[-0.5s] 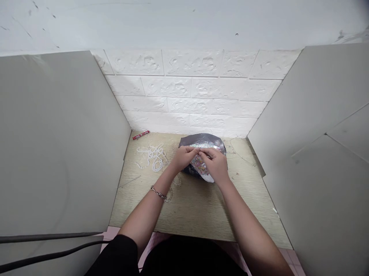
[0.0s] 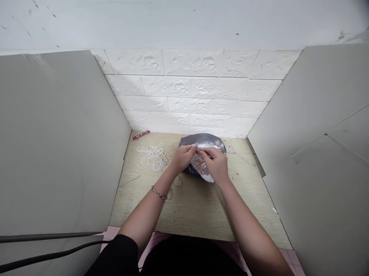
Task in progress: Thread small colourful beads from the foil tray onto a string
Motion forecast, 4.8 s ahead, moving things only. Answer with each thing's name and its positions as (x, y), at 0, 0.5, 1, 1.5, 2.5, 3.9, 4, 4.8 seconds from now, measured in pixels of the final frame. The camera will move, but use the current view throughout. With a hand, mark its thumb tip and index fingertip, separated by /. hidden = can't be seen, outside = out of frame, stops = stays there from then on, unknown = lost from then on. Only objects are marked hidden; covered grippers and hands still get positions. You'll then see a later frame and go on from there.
left hand: (198, 145)/(200, 155) (199, 145)/(198, 156) (200, 147)/(196, 155) (204, 149)/(197, 156) (201, 146)/(199, 154) (203, 149)/(204, 155) stops
right hand: (202, 152)/(199, 151) (201, 152)/(198, 151) (203, 152)/(200, 153) (207, 149)/(204, 150) (214, 145)/(210, 143) (205, 150)/(211, 136) stops

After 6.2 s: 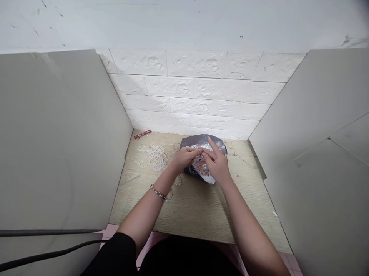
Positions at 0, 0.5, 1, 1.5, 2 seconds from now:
right hand: (203, 154)/(209, 137) (204, 152)/(203, 151) (205, 154)/(202, 155) (205, 156)/(204, 158) (208, 154)/(206, 155)

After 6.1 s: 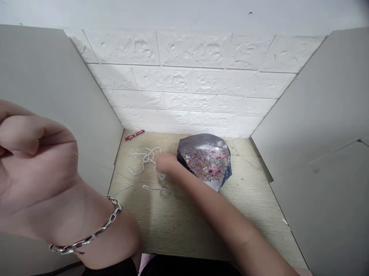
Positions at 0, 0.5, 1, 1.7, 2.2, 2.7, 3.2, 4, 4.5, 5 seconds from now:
long string of white and clear beads: (153, 159) (153, 163) (158, 168) (163, 165) (165, 168) (165, 169) (162, 168) (159, 171) (162, 175) (157, 163)
right hand: (159, 166)/(158, 165) (164, 154)/(162, 154) (158, 136)/(156, 138) (166, 120)/(163, 121) (172, 112)/(167, 113) (182, 103)/(176, 104) (189, 110)/(182, 113) (161, 136)/(160, 144) (151, 155)/(156, 162) (157, 114)/(148, 135)

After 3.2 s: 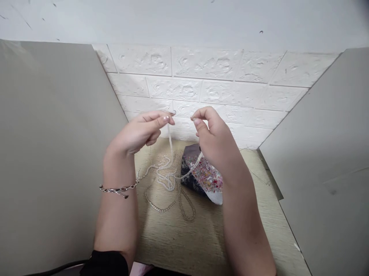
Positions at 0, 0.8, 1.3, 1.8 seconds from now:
long string of white and clear beads: (168, 175) (165, 178) (166, 181) (163, 169)
left hand: (171, 117)/(175, 126) (144, 99)/(149, 108) unknown
right hand: (198, 120)/(192, 123) (169, 143)/(167, 150) (157, 160)/(161, 167) (167, 121)/(157, 141)

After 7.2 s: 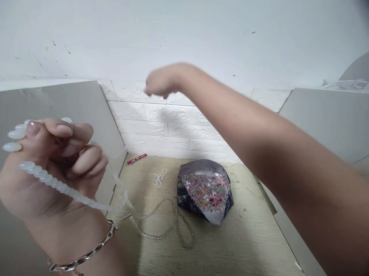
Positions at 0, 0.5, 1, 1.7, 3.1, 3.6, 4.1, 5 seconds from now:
long string of white and clear beads: (118, 204) (136, 187) (148, 187) (139, 187) (122, 228) (122, 222) (122, 215) (150, 184)
right hand: (150, 88)/(161, 96) (170, 162)/(170, 162) (168, 167)/(166, 170) (143, 171)/(146, 174) (157, 129)/(155, 137) unknown

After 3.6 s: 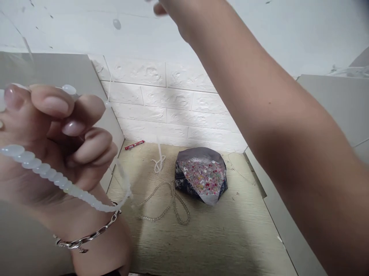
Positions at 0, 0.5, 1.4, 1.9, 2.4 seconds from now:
long string of white and clear beads: (119, 200) (119, 193) (147, 167) (145, 174) (148, 172)

